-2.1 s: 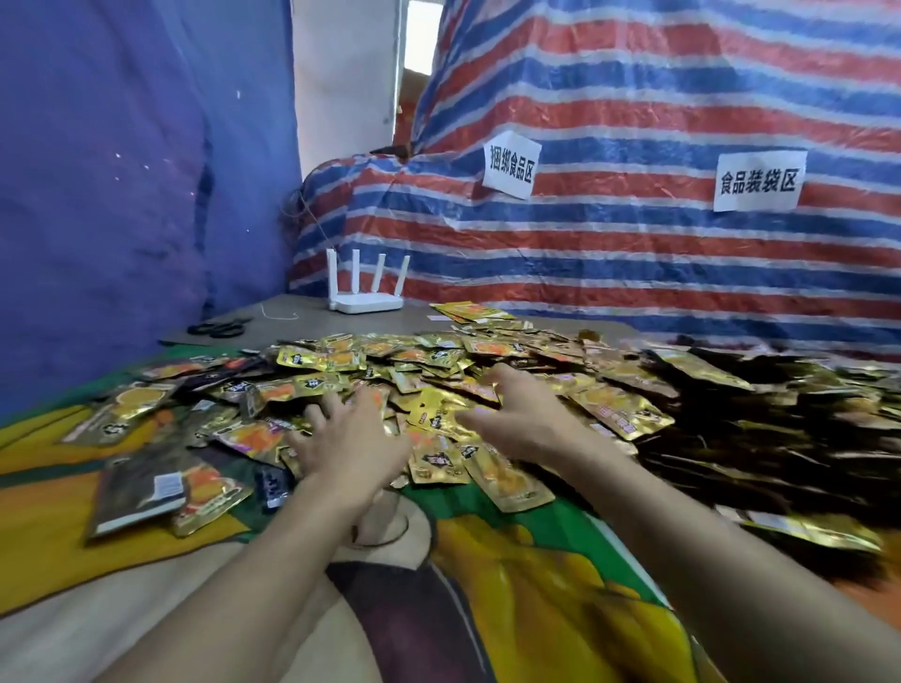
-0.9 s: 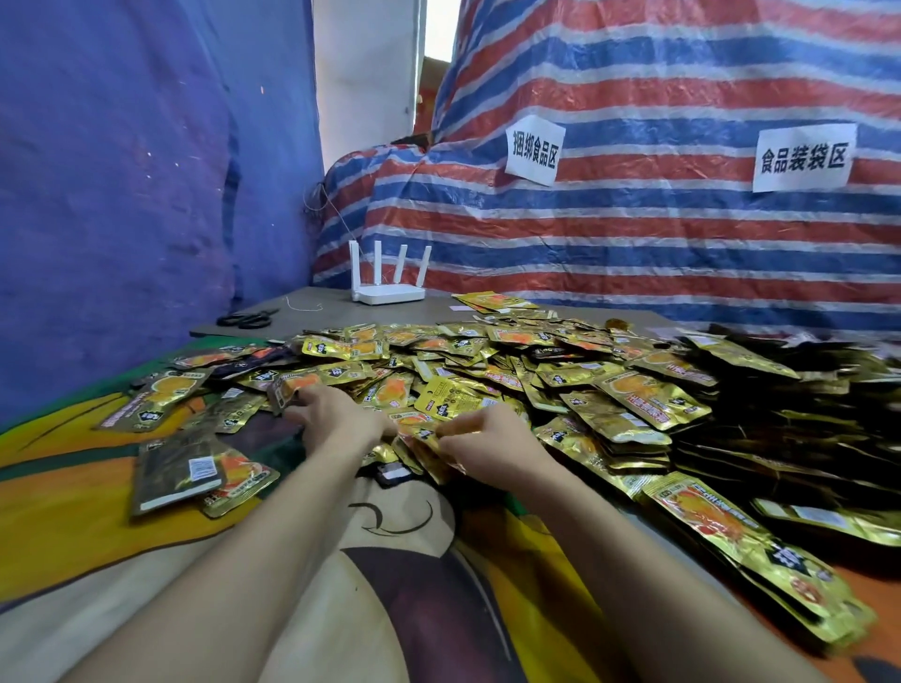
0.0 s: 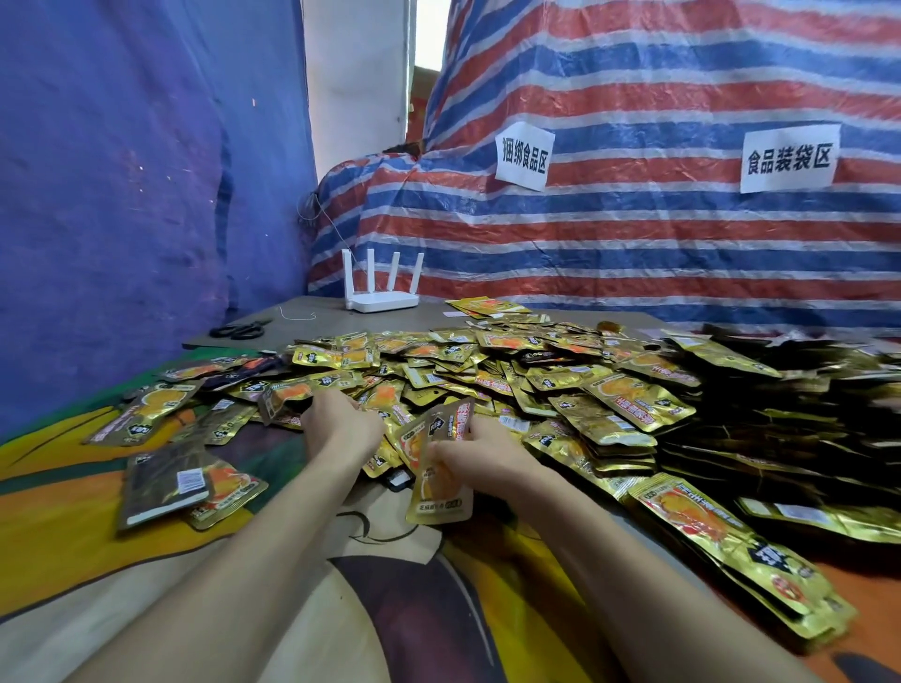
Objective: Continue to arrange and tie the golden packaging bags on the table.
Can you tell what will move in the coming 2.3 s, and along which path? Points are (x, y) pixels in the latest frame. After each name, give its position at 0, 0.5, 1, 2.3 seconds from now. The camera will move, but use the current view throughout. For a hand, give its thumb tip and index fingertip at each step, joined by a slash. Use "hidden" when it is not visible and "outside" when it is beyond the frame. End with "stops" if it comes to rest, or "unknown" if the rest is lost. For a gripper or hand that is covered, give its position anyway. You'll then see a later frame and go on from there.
stack of golden snack bags: (434, 439) (439, 434) (450, 445) (459, 436)
single golden snack bag: (441, 496) (434, 532) stops
left hand: (372, 423)/(364, 414) (404, 402)/(374, 428) (406, 415)/(396, 403) (498, 434)/(488, 404)
right hand: (433, 447)/(430, 447) (440, 417)/(426, 421) (449, 422)/(455, 418) (506, 355)/(442, 386)

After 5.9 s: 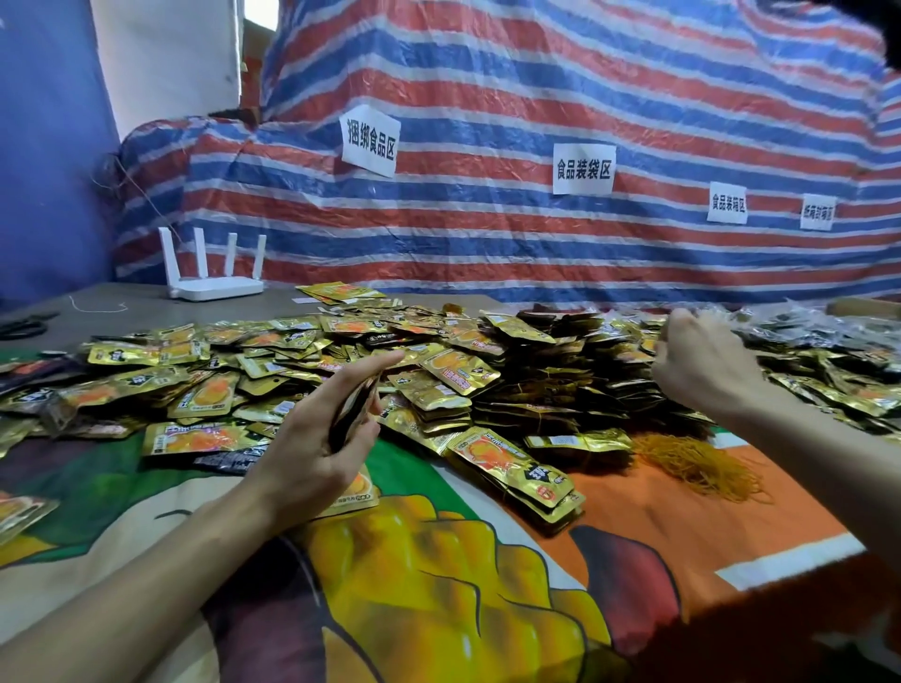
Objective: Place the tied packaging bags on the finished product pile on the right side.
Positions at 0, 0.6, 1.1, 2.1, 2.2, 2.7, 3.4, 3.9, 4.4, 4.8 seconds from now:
stack of golden snack bags: (352, 413) (288, 410) (279, 413) (261, 393) (267, 387) (296, 400) (294, 397) (310, 428) (419, 342) (418, 367)
thin yellow rubber band: hidden (318, 373) (338, 424) (295, 420) (295, 418) hidden hidden hidden hidden hidden
left hand: (382, 423)/(404, 352) (331, 397)/(321, 367) (310, 407)/(314, 368) (252, 338)/(211, 311) (257, 339)/(252, 334) (290, 358)/(333, 371) (292, 360)/(327, 359) (316, 373)/(284, 387) (311, 396)/(299, 387) (264, 392)/(257, 385)
right hand: (666, 345)/(673, 345) (324, 377)/(326, 390) (370, 400)/(363, 417) (250, 460)/(269, 401) (256, 448)/(280, 377) (282, 435)/(310, 375) (280, 451)/(306, 382) (302, 439)/(291, 423) (418, 350)/(436, 324) (427, 370)/(444, 357)

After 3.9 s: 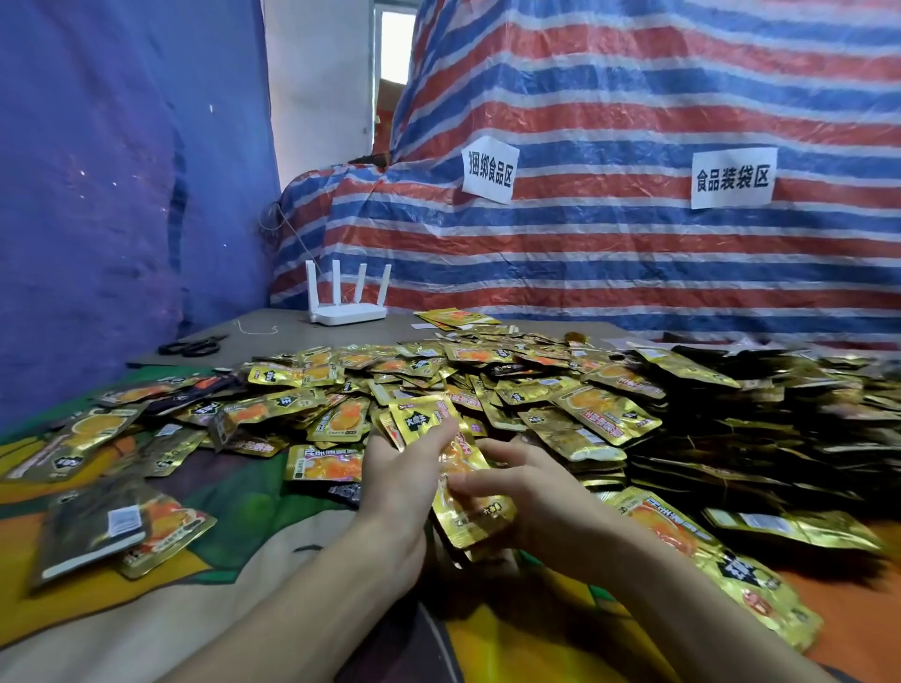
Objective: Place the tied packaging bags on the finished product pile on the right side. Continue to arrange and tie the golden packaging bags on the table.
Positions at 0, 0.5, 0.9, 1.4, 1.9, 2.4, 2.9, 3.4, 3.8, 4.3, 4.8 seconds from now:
stack of golden snack bags: (448, 472) (564, 379) (557, 407) stops
stack of golden snack bags with barcode: hidden hidden hidden hidden hidden hidden (432, 432) (438, 443) (426, 382) (427, 394) (435, 413)
single golden snack bag: (476, 548) (476, 548) (476, 548) (476, 548) (498, 552) hidden hidden hidden hidden hidden hidden
left hand: (456, 411)/(422, 423) (446, 434)/(434, 423) (398, 425)/(392, 417) (374, 430)/(335, 378) (365, 438)/(297, 380) (343, 422)/(342, 405) (346, 414)/(344, 408) (356, 427)/(357, 424) (368, 337)/(365, 338) (389, 374)/(347, 397) (413, 404)/(394, 402)
right hand: (442, 486)/(431, 467) (564, 388)/(585, 358) (569, 411)/(588, 396) (377, 495)/(413, 437) (426, 544)/(437, 474) (464, 485)/(445, 456) (461, 438)/(459, 430) (461, 466)/(466, 443) (457, 411)/(478, 407) (478, 398)/(469, 399) (455, 387)/(457, 382)

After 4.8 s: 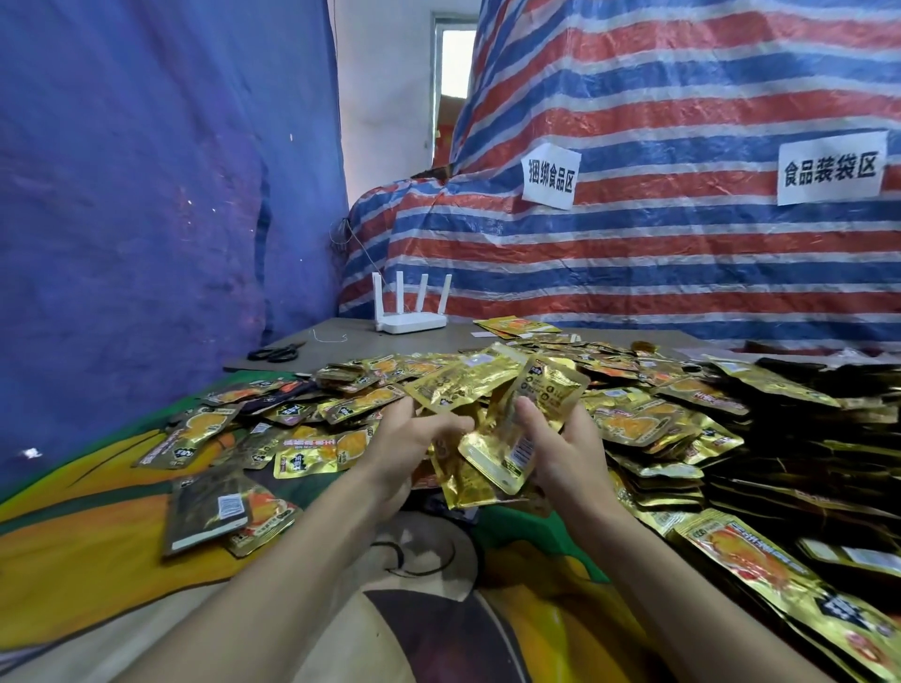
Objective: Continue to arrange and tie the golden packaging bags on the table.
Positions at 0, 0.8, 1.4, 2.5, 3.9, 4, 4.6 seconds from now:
stack of golden snack bags with barcode: (500, 423) (510, 448) (473, 444) (520, 447) (504, 462) (518, 471) (540, 459)
left hand: (478, 412)/(459, 410) (500, 497)/(508, 459) (464, 389)/(453, 383) (555, 497)/(523, 434) (541, 491)/(519, 370) (539, 509)/(541, 379) (591, 466)/(579, 386)
right hand: (520, 397)/(521, 392) (503, 423)/(527, 406) (486, 459)/(483, 403) (558, 393)/(506, 407) (592, 431)/(586, 438) (663, 438)/(661, 446) outside

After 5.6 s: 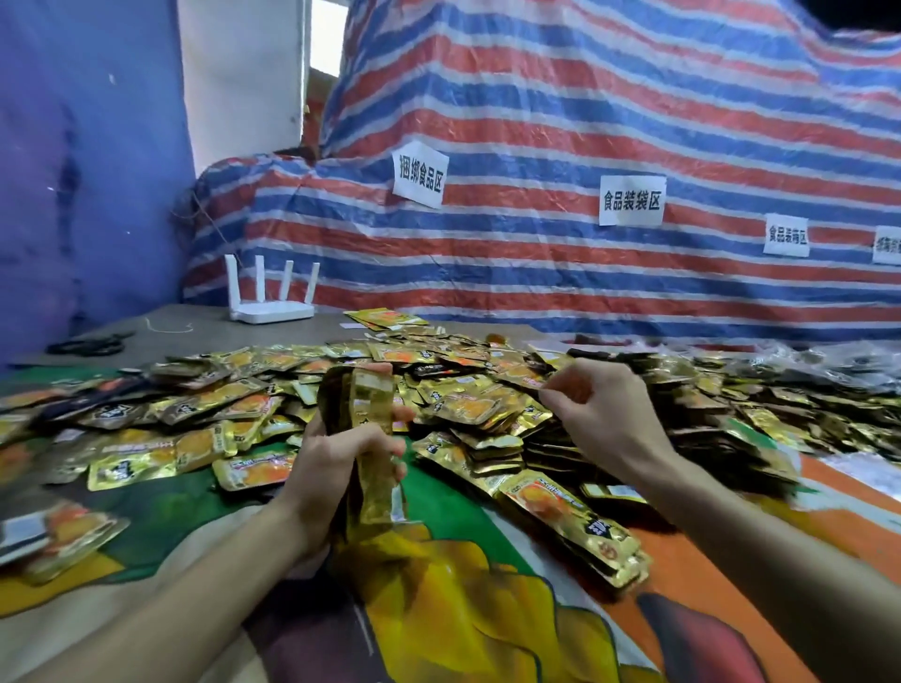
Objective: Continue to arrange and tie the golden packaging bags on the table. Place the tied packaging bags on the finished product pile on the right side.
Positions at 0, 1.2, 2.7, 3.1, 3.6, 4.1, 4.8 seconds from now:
stack of golden snack bags with barcode: (363, 444) (309, 453) (352, 429) (359, 429) (343, 424) (337, 419) (337, 430)
thin yellow rubber band: (542, 394) (390, 423) hidden hidden hidden hidden hidden
left hand: (397, 452)/(409, 418) (340, 410)/(357, 425) (341, 392)/(378, 407) (360, 398)/(361, 406) (331, 398)/(319, 405) (330, 393)/(319, 396) (348, 409)/(330, 380)
right hand: (542, 390)/(538, 393) (427, 420)/(414, 419) (315, 485)/(355, 408) (339, 467)/(375, 421) (333, 459)/(352, 424) (340, 466)/(347, 441) (327, 498)/(346, 427)

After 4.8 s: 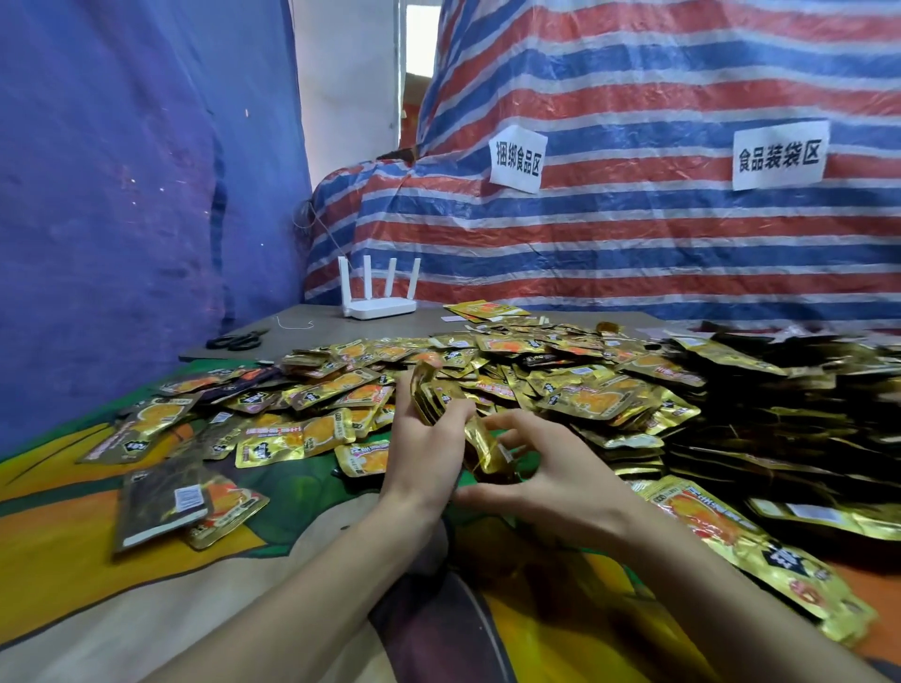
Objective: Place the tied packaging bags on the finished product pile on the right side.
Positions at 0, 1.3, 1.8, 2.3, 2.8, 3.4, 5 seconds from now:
stack of golden snack bags with barcode: (462, 423) (600, 368) (627, 372) stops
bunch of black and golden snack bags: hidden hidden (408, 463) (398, 452) (404, 433) (428, 395) (465, 431)
left hand: (469, 401)/(448, 371) (488, 417)/(478, 384) (397, 427)/(338, 377) (393, 440)/(363, 412) (398, 474)/(396, 405) (411, 413)/(406, 408) (485, 458)/(472, 431)
right hand: (455, 496)/(467, 420) (590, 381)/(612, 353) (400, 465)/(432, 401) (402, 477)/(423, 432) (422, 438)/(426, 431) (427, 390)/(446, 365) (475, 389)/(497, 363)

